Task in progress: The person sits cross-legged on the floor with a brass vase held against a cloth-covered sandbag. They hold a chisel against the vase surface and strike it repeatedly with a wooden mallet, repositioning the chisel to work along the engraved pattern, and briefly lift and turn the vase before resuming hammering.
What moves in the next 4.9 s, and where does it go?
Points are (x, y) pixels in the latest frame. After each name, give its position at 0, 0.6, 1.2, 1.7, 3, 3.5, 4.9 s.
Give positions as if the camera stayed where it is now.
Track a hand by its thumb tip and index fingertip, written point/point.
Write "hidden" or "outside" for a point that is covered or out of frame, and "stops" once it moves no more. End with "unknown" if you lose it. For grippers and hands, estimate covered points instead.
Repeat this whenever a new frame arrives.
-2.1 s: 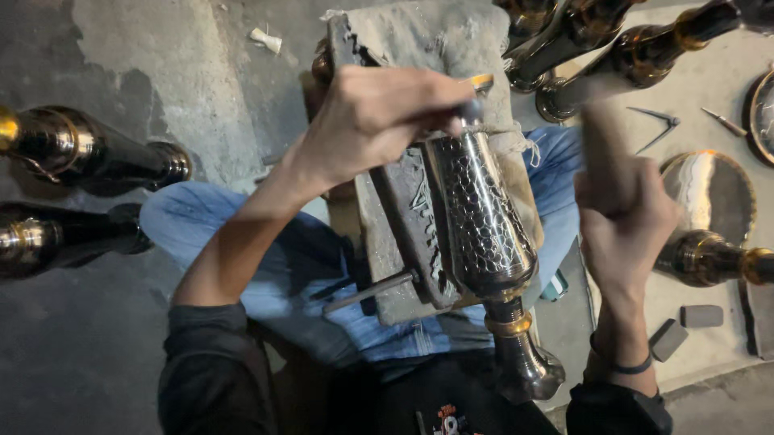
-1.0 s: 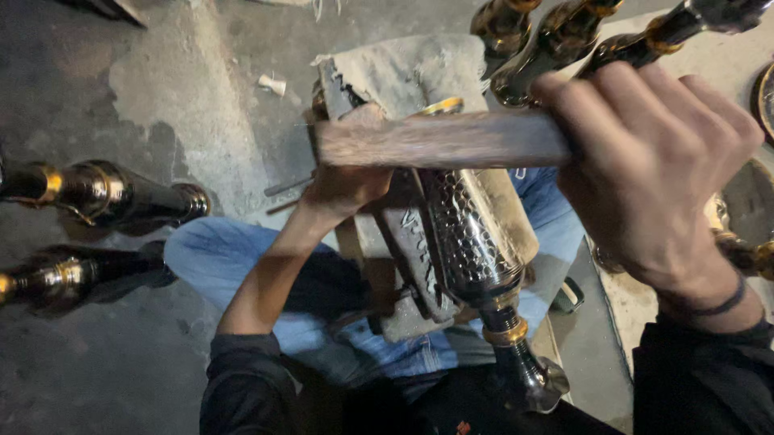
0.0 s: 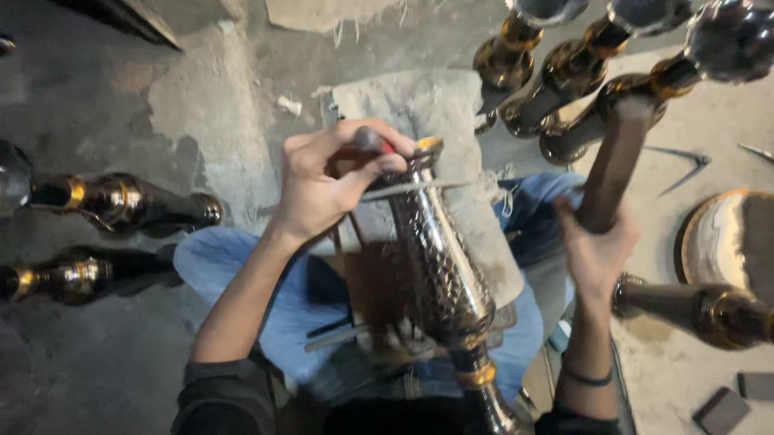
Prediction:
red-handled metal chisel: (375, 144) (510, 112) (510, 118) (506, 111) (494, 130) (458, 116) (471, 121)
wooden mallet stick: (613, 169) (601, 135) (589, 91) (582, 91) (554, 102) (590, 66) (627, 100)
left hand: (397, 158)/(394, 131) (488, 129)/(519, 91) (486, 130)/(514, 108) (480, 127)/(512, 105) (468, 134)/(500, 119) (445, 132)/(461, 105) (456, 137)/(480, 100)
right hand: (559, 199)/(580, 196) (556, 165)/(579, 152) (590, 137)/(618, 69) (572, 133)/(582, 74) (551, 130)/(601, 72) (580, 117)/(550, 46) (556, 162)/(603, 115)

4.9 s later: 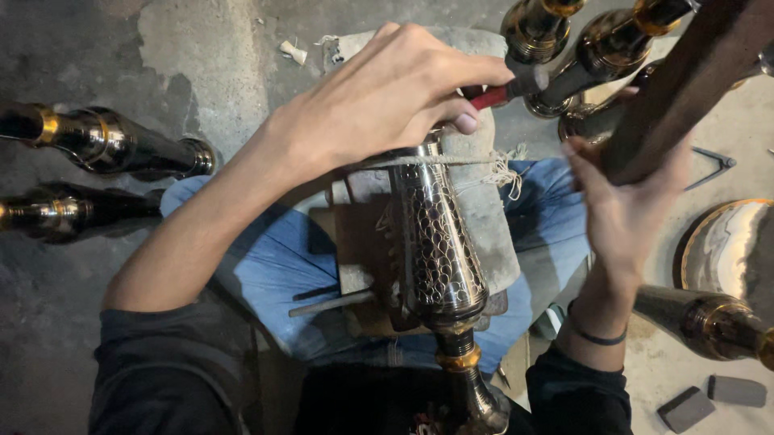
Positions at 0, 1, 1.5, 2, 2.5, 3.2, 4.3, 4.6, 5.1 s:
red-handled metal chisel: (493, 95) (428, 105) (441, 102) (466, 110) (442, 109) hidden (436, 113) (411, 109) (388, 117)
wooden mallet stick: (677, 91) (490, 60) (486, 50) (579, 83) (608, 72) (415, 84) (517, 62) (519, 67) (469, 110)
left hand: (473, 113)/(508, 71) (415, 120)/(430, 94) (432, 122)/(442, 88) (447, 129)/(473, 96) (419, 124)/(446, 86) (387, 125)/(400, 108) (409, 129)/(441, 94) (396, 129)/(417, 92) (394, 137)/(423, 117)
right hand: (580, 153)/(645, 105) (577, 95)/outside (583, 124)/(562, 30) (561, 156)/(590, 73) (583, 118)/(621, 80) (553, 106)/(520, 32) (527, 125)/(535, 39) (542, 141)/(558, 59) (570, 124)/(544, 71)

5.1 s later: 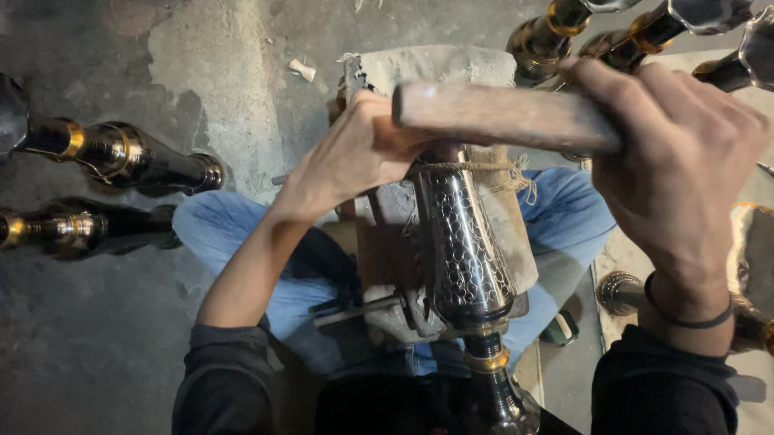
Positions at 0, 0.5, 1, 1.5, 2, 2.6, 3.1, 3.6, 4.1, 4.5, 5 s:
red-handled metal chisel: (440, 124) (418, 131) (481, 206) (551, 289) (551, 196) (551, 91) (563, 99) (561, 93) (561, 109) (548, 116) (501, 98)
wooden mallet stick: (514, 117) (445, 91) (456, 107) (547, 190) (597, 158) (667, 86) (609, 80) (638, 102) (642, 128) (624, 96) (548, 62)
honeycomb-engraved brass vase: (467, 266) (467, 266) (467, 266) (472, 241) (470, 266) stops
left hand: (439, 143)/(473, 124) (422, 137)/(428, 127) (409, 146)/(413, 134) (548, 287)/(577, 275) (572, 173)/(598, 157) (507, 105)/(554, 74) (505, 99)/(573, 71) (524, 104)/(570, 75) (520, 103)/(584, 83) (499, 109)/(546, 103) (487, 108)/(502, 92)
right hand: (607, 128)/(592, 81) (568, 81)/(496, 10) (577, 130)/(532, 56) (524, 258)/(533, 205) (549, 225)/(563, 192) (594, 144)/(667, 95) (608, 136)/(660, 71) (594, 155)/(659, 97) (621, 139)/(727, 94) (617, 134)/(713, 81) (630, 128)/(630, 24)

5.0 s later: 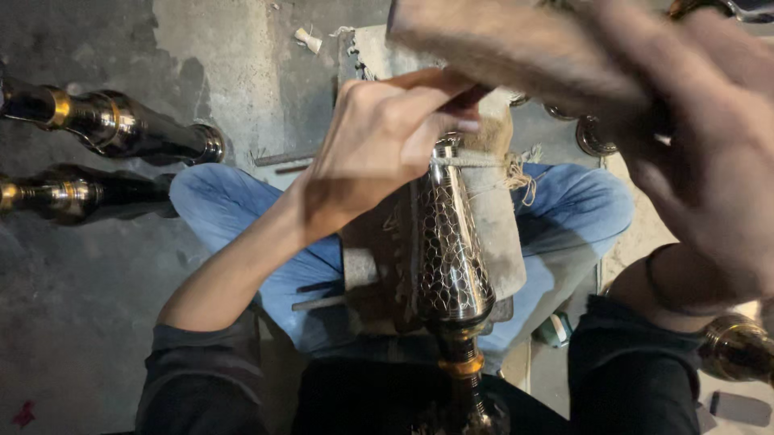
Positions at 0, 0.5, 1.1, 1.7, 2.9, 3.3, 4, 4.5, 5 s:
red-handled metal chisel: (472, 95) (513, 111) (505, 114) (455, 107) (450, 112) (451, 121) (431, 117) (418, 114) (414, 106)
wooden mallet stick: (532, 54) (681, 107) (701, 158) (535, 71) (625, 86) (675, 124) (447, 109) (514, 90) (589, 89)
left hand: (454, 106)/(475, 88) (471, 110)/(524, 86) (459, 112)/(522, 91) (418, 119)/(449, 101) (433, 126)/(459, 90) (426, 139)/(449, 117) (395, 128)/(401, 122) (404, 121)/(418, 101) (405, 119)/(427, 95)
right hand: (623, 139)/(627, 14) (584, 142)/(691, 67) (610, 164)/(740, 112) (586, 127)/(588, 12) (564, 146)/(633, 70) (610, 141)/(681, 84) (551, 126)/(483, 29) (573, 155)/(582, 34) (567, 170)/(612, 76)

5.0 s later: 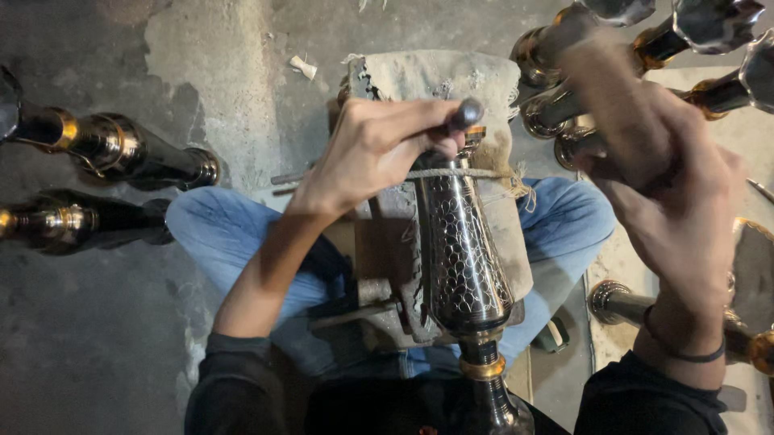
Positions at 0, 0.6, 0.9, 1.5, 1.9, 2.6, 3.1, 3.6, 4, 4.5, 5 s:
red-handled metal chisel: (462, 120) (462, 152) (423, 150) (401, 134) hidden hidden (397, 150) (368, 124) (338, 97) (507, 143) (521, 164)
wooden mallet stick: (617, 103) (676, 108) (467, 113) (329, 66) (489, 93) (452, 145) (357, 131) (386, 121) (600, 150) (597, 187) (680, 203)
left hand: (451, 132)/(478, 109) (441, 155)/(463, 131) (428, 154)/(437, 143) (414, 143)/(421, 135) (428, 153)/(438, 136) (380, 150)/(384, 142) (402, 152)/(403, 155) (401, 153)/(401, 151) (362, 121)/(356, 107) (478, 147)/(521, 123) (479, 146)/(526, 146)
right hand: (598, 171)/(639, 91) (601, 132)/(586, 78) (560, 119)/(516, 51) (481, 85)/(406, 34) (543, 133)/(498, 64) (538, 114)/(485, 64) (457, 99)/(387, 52) (471, 79)/(383, 34) (579, 166)/(601, 141) (564, 213)/(581, 202) (625, 197)/(688, 178)

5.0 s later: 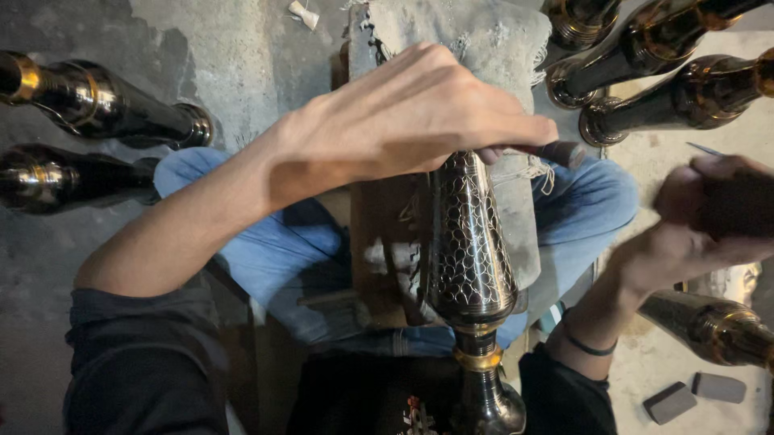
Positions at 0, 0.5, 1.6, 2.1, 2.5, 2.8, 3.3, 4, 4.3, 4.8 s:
red-handled metal chisel: (541, 150) (539, 173) (506, 158) (491, 149) (497, 175) (494, 177) (488, 168) (420, 167) (343, 118) (335, 103)
wooden mallet stick: (732, 205) (725, 240) (738, 193) (736, 172) (733, 209) (724, 237) (738, 229) (612, 225) (676, 280) (555, 404)
left hand: (491, 124)/(550, 127) (493, 136)/(549, 151) (452, 129)/(504, 139) (444, 130)/(496, 132) (435, 128)/(498, 145) (447, 142)/(497, 152) (446, 142)/(490, 151) (413, 156)/(430, 140) (361, 117)/(372, 105) (365, 119)/(353, 104)
right hand: (663, 192)/(750, 176) (701, 231)/(752, 179) (673, 172)/(750, 130) (670, 163)/(705, 131) (656, 178)/(714, 163) (637, 189)/(714, 176) (645, 189)/(661, 155) (631, 161)/(691, 98) (597, 240)/(636, 219) outside/(531, 393)

